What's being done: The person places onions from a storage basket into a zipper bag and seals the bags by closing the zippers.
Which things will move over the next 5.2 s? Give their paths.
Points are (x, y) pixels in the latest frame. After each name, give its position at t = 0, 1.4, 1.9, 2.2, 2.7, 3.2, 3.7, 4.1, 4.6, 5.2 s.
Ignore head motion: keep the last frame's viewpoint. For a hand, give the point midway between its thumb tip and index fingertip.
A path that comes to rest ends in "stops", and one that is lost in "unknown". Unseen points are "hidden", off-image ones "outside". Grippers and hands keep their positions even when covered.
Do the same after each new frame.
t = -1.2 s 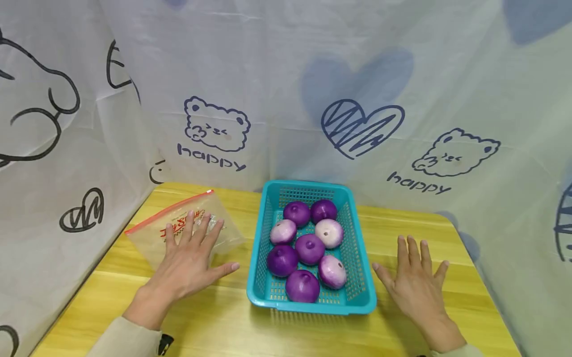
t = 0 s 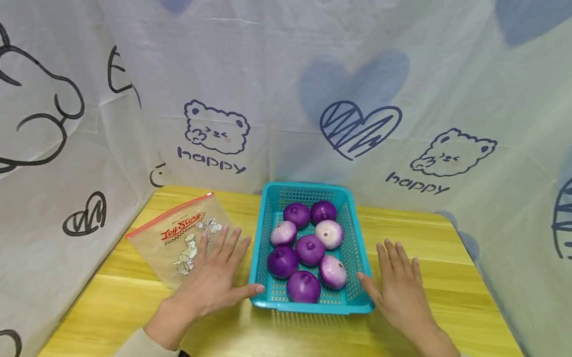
turquoise plastic basket: (311, 249) (388, 255) (398, 256) (410, 255) (427, 254) (436, 249) stops
clear zipper bag with red seal: (184, 239) (184, 239) (184, 239) (184, 239) (184, 239) (184, 239) (185, 239) (202, 235) (246, 264) (241, 261)
left hand: (256, 256) (338, 263) (342, 241) (355, 243) (359, 239) (289, 220) (208, 213) (235, 226) (257, 274) (251, 260)
right hand: (362, 254) (364, 269) (377, 269) (364, 267) (374, 259) (389, 256) (384, 244) (384, 243) (381, 238) (379, 240)

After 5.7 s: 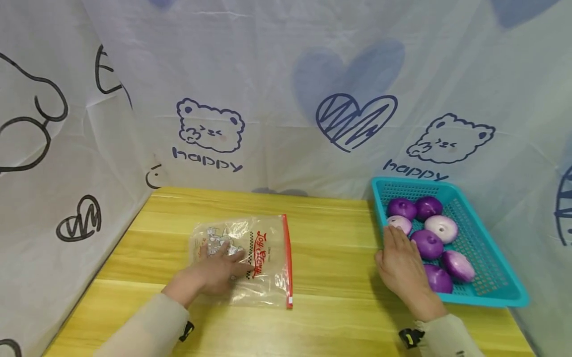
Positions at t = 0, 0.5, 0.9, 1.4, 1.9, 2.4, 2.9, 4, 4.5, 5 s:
clear zipper bag with red seal: (241, 261) (234, 261) (233, 259) (232, 258) (230, 252) (233, 247) (247, 247) (276, 246) (283, 259) (285, 258)
left hand: (245, 271) (267, 250) (285, 247) (282, 247) (269, 231) (257, 216) (266, 213) (255, 211) (262, 220) (265, 219)
right hand: (379, 235) (375, 235) (373, 236) (373, 235) (373, 235) (364, 232) (312, 219) (327, 216) (329, 220) (333, 222)

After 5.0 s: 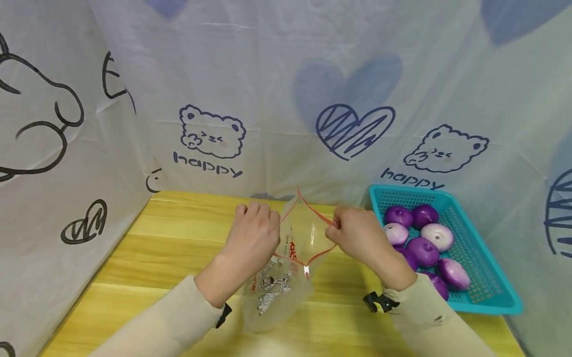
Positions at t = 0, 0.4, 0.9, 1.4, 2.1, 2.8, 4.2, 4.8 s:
clear zipper bag with red seal: (285, 264) (283, 274) (285, 267) (283, 264) (283, 269) (284, 269) (260, 271) (260, 272)
left hand: (266, 225) (254, 238) (270, 233) (265, 232) (268, 234) (272, 236) (275, 239) (275, 240)
right hand: (332, 228) (338, 232) (334, 230) (335, 229) (330, 234) (335, 228) (398, 237) (395, 255)

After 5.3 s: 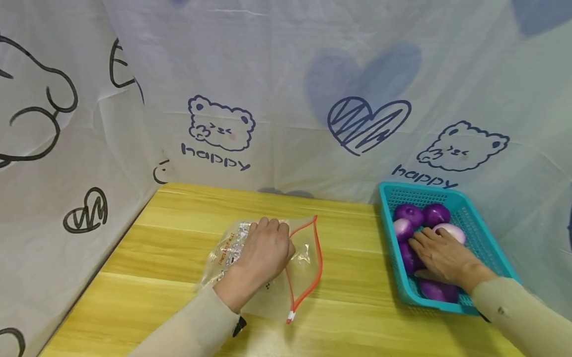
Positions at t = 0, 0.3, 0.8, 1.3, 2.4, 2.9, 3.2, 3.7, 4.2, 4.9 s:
clear zipper bag with red seal: (265, 270) (266, 270) (266, 269) (265, 267) (263, 265) (269, 262) (279, 262) (286, 263) (288, 259) (287, 266)
purple onion with pale underside: (412, 258) (411, 258) (414, 245) (415, 232) (369, 223) (319, 235) (318, 239) (310, 247) (297, 256) (297, 266)
left hand: (281, 240) (281, 240) (281, 239) (279, 237) (279, 233) (283, 229) (286, 227) (287, 225) (280, 222) (275, 226)
right hand: (403, 254) (402, 256) (406, 245) (408, 234) (363, 223) (315, 236) (314, 235) (318, 234) (340, 232) (335, 232)

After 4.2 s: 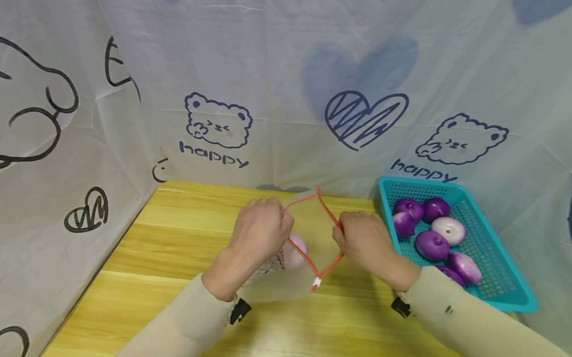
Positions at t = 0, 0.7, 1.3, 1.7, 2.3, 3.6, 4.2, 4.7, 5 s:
purple onion with pale underside: (292, 253) (293, 262) (304, 260) (304, 260) (294, 261) (279, 262) stops
pale and purple onion: (403, 225) (403, 225) (403, 225) (403, 225) (403, 225) (403, 228) (404, 228) (405, 220) (407, 212)
right hand: (338, 227) (333, 227) (339, 226) (338, 227) (342, 215) (394, 222) (395, 227) (403, 221) (407, 213)

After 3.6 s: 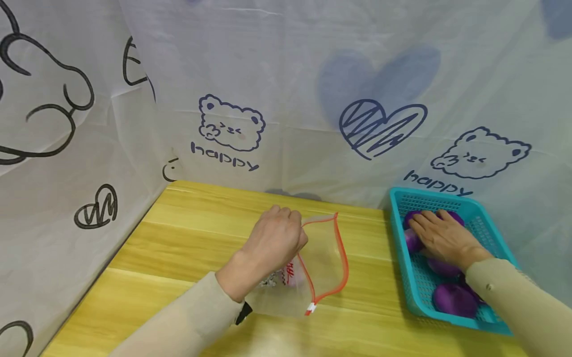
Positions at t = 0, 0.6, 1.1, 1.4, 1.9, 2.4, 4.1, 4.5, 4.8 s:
clear zipper bag with red seal: (294, 270) (294, 270) (293, 269) (292, 268) (292, 268) (292, 267) (294, 253) (300, 260) (294, 256)
pale and purple onion: (415, 240) (416, 241) (418, 232) (421, 224) (418, 218) (395, 206) (301, 232) stops
left hand: (291, 229) (291, 229) (291, 229) (290, 229) (291, 228) (291, 228) (282, 213) (289, 215) (284, 214)
right hand: (405, 233) (407, 238) (415, 233) (420, 225) (416, 215) (394, 207) unknown

